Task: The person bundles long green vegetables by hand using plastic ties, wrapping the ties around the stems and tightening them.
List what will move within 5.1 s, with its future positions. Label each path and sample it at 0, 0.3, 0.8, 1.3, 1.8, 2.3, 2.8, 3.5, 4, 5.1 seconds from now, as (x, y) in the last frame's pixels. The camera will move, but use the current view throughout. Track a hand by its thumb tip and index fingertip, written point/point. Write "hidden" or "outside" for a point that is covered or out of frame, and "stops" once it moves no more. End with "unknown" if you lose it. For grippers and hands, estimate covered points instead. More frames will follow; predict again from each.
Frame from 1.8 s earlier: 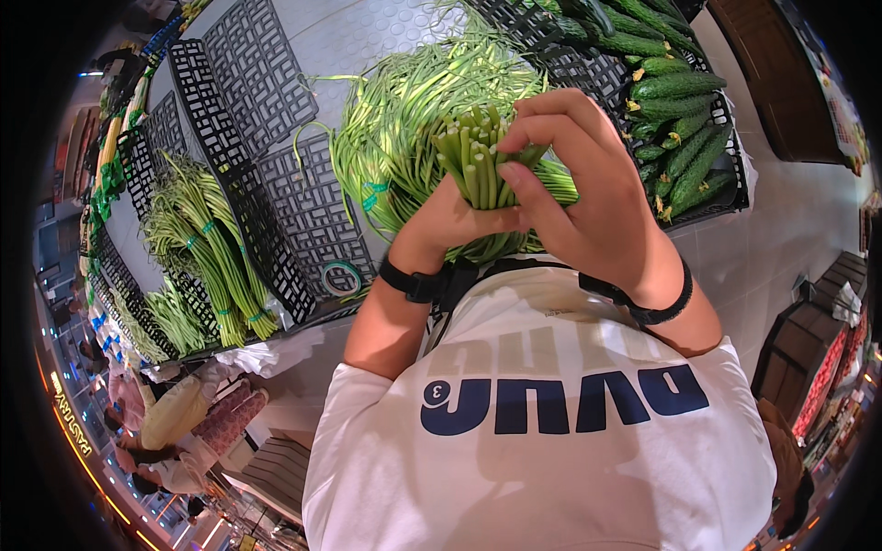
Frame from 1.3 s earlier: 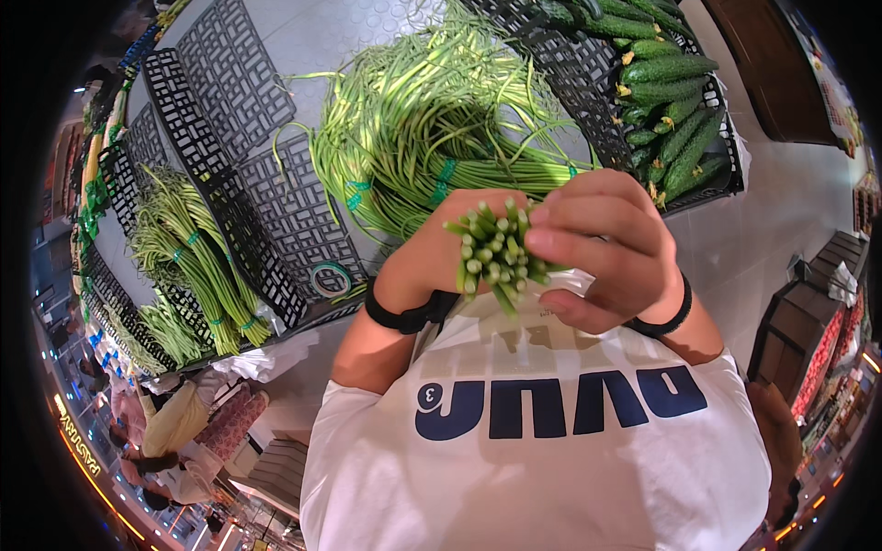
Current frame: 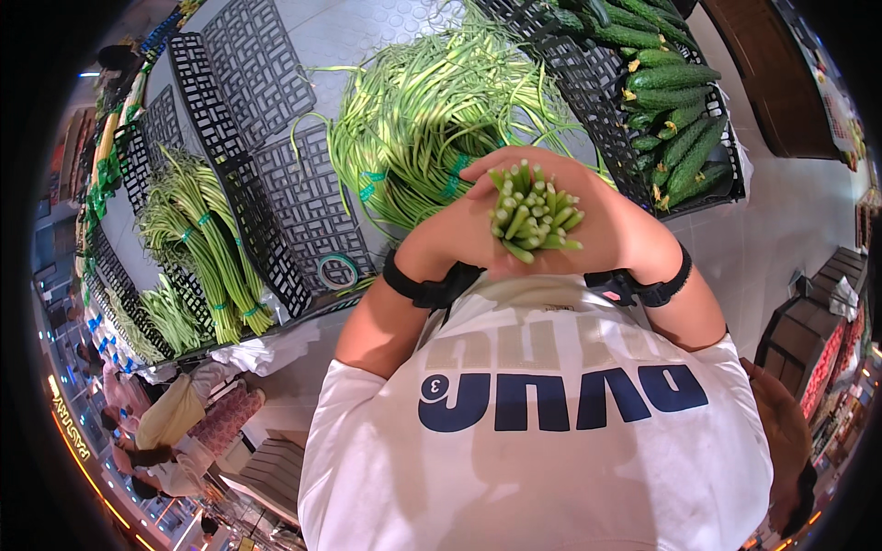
bunch of green garlic scapes: (532, 218) (523, 185) (532, 131) (538, 140) (521, 140) (549, 217) (580, 124) (419, 18) (210, 146) (220, 265)
left hand: (524, 269)/(552, 209) (530, 264)/(554, 222) (559, 202)/(569, 141) (573, 201)/(574, 155) (548, 204)/(557, 158) (541, 252)/(553, 176) (602, 207)/(601, 141) (529, 128)/outside (315, 179)/(323, 68) (259, 205)/(256, 186)
right hand: (503, 258)/(482, 176) (494, 209)/(495, 192) (494, 146)/(505, 49) (504, 144)/(504, 53) (496, 175)/(506, 66) (505, 261)/(499, 221) outside (260, 73)/outside (156, 215)/(164, 174) (149, 360)/(129, 264)

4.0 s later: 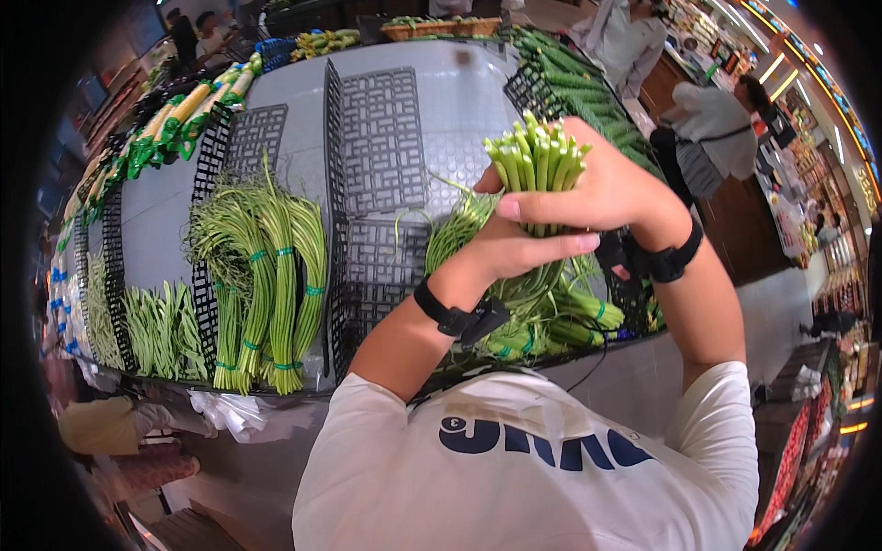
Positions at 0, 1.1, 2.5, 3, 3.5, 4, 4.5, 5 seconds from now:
bunch of green garlic scapes: (537, 200) (476, 275) (218, 336) (532, 235) (556, 285) (557, 273) (564, 247) (604, 265)
roll of green tape: hidden hidden (419, 269) (574, 237) (581, 299) (586, 280) (639, 270) (615, 305)
left hand: (587, 247)/(583, 199) (484, 254)/(485, 240) (250, 341)/(252, 307) (584, 243)/(571, 227) (587, 292)/(582, 261) (590, 274)/(570, 269) (595, 258)/(586, 250) (633, 283)/(632, 274)
right hand: (506, 208)/(499, 188) (434, 304)/(432, 218) (412, 295)/(427, 274) (594, 281)/(609, 257) (630, 308)/(626, 298) (638, 295)/(650, 290) (641, 237)/(635, 240) (647, 281)/(648, 276)

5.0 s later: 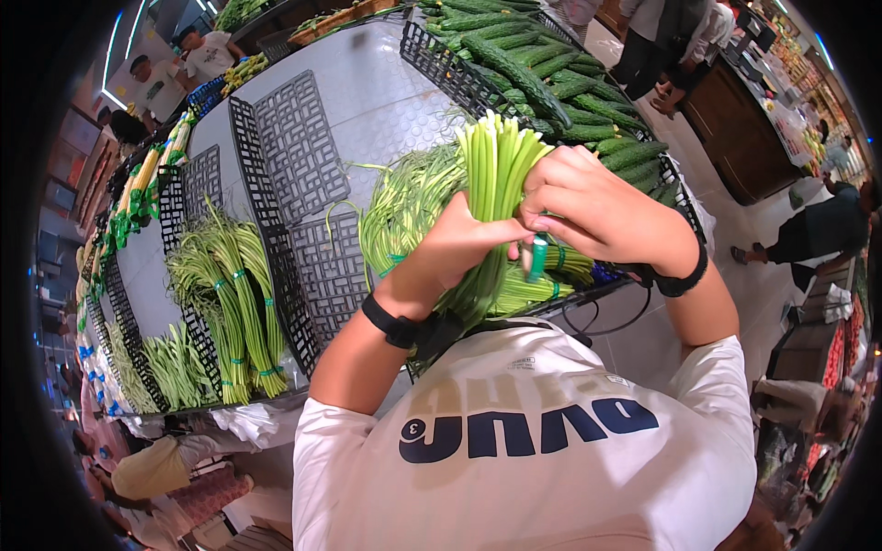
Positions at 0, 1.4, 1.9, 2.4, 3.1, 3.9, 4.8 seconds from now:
bunch of green garlic scapes: (491, 214) (480, 213) (472, 194) (467, 193) (454, 194) stops
roll of green tape: (535, 256) (524, 203) (516, 210) (505, 206) (492, 184) (518, 187) (505, 178)
left hand: (534, 227)/(536, 216) (520, 192)/(508, 193) (511, 192)/(507, 184) (503, 182)/(502, 177) (494, 185)/(491, 177) (494, 193)/(490, 190) (478, 168)/(482, 169)
right hand: (541, 223)/(540, 217) (464, 161)/(470, 155) (466, 151)/(466, 99) (473, 154)/(496, 155) (484, 218)/(492, 178) (507, 187)/(524, 202) (487, 191)/(496, 193)

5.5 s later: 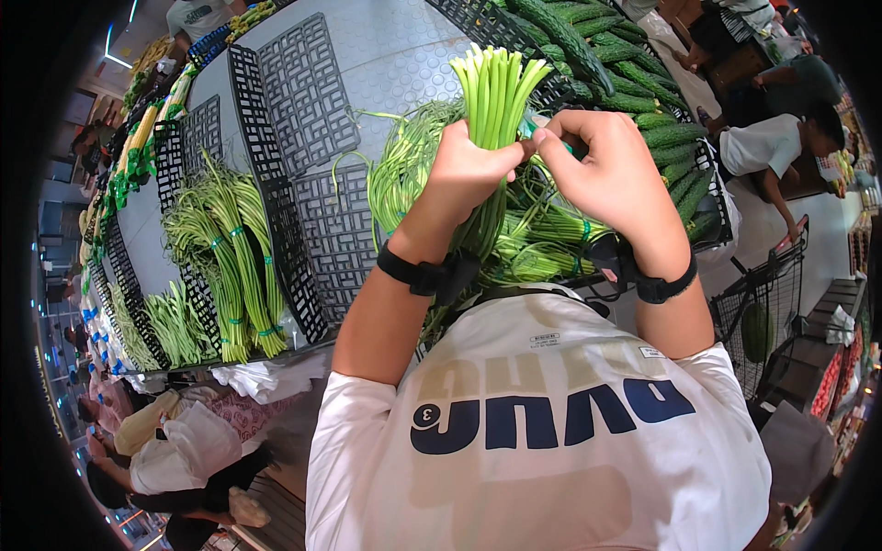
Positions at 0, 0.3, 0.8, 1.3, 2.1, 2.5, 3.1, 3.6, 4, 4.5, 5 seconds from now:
bunch of green garlic scapes: (491, 152) (493, 154) (481, 151) (486, 141) (482, 159) (480, 169) (518, 222) (554, 265) (543, 241) (481, 155) (485, 139)
roll of green tape: (554, 142) (552, 144) (560, 124) (554, 124) (548, 139) (551, 145) (533, 179) (521, 202) (472, 178) (479, 155) (536, 155)
left hand: (524, 144)/(524, 141) (534, 150)/(527, 145) (526, 142)/(516, 140) (525, 137)/(523, 121) (540, 172)/(527, 147) (523, 192)/(523, 163) (535, 273)/(548, 230) (553, 312)/(557, 286) (559, 277)/(548, 262) (510, 162)/(512, 157) (501, 138)/(483, 133)
right hand: (544, 134)/(553, 149) (549, 144)/(549, 162) (554, 129)/(562, 139) (531, 123)/(547, 128) (497, 144)/(582, 165) (483, 166)/(567, 174) (614, 144)/(540, 206) (468, 153)/(490, 194) (449, 218)/(508, 198) (477, 178)/(513, 195) (519, 153)/(533, 86)

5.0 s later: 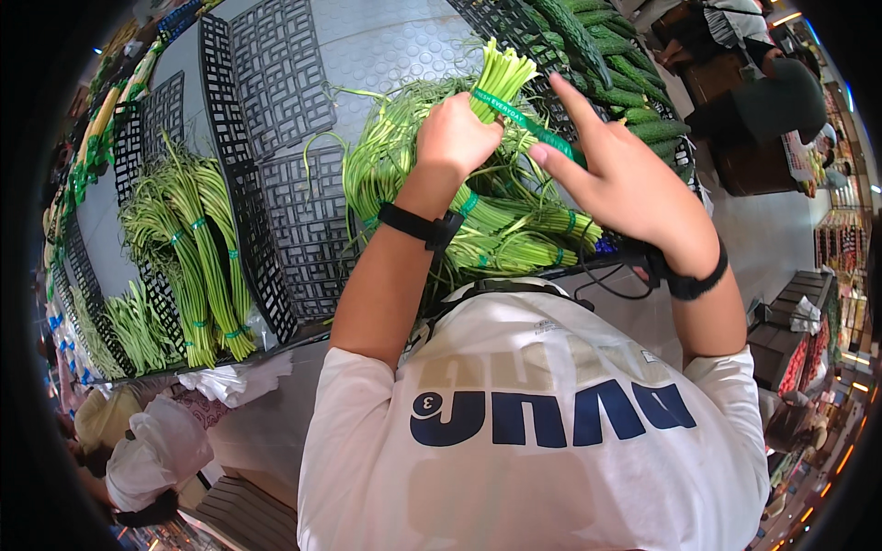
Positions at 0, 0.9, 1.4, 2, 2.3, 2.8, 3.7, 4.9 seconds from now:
bunch of green garlic scapes: (480, 124) (484, 129) (482, 125) (472, 121) (474, 127) (496, 156) (494, 209) (448, 117)
roll of green tape: (555, 149) (577, 151) (581, 148) hidden hidden hidden hidden hidden
left hand: (498, 124)/(477, 117) (491, 130)/(471, 113) (489, 128)/(469, 109) (493, 121)/(488, 109) (500, 134)/(500, 124) (529, 174)/(523, 162) (477, 264)/(515, 217) (489, 94)/(482, 88)
right hand: (542, 146)/(555, 76) (546, 136)/(542, 143) (542, 125)/(549, 141) (530, 115)/(537, 132) (527, 116)/(532, 131) (543, 138)/(539, 143) (498, 217)/(471, 188) (540, 100)/(533, 117)

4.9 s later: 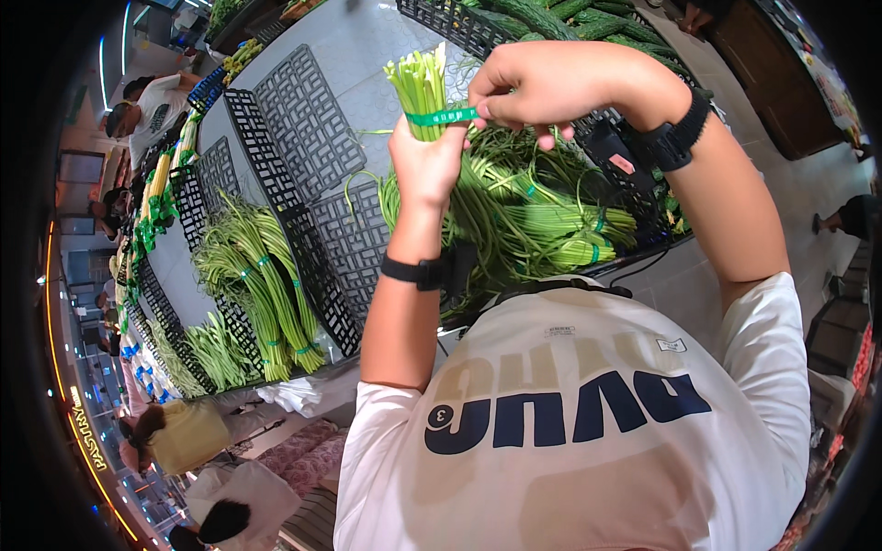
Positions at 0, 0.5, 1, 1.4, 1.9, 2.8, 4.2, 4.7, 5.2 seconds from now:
bunch of green garlic scapes: (436, 145) (426, 162) (438, 180) (447, 199) (467, 226) (452, 197) (431, 175) (442, 182) (446, 177)
roll of green tape: hidden (497, 105) (489, 123) (504, 143) (502, 143) (499, 142) (490, 122) (478, 127) (480, 121)
left hand: (466, 115)/(459, 111) (451, 133)/(447, 130) (460, 167)/(456, 155) (472, 215)/(471, 196) (481, 277)/(508, 243) (488, 178)/(463, 155) (457, 158)/(445, 145) (463, 175)/(464, 156) (427, 133)/(444, 125)
right hand: (491, 112)/(497, 128) (484, 112)/(485, 113) (469, 131)/(469, 128) (484, 165)/(481, 157) (499, 201)/(470, 169) (479, 162)/(464, 137) (456, 127)/(460, 125) (466, 140)/(466, 132) (466, 128)/(470, 120)

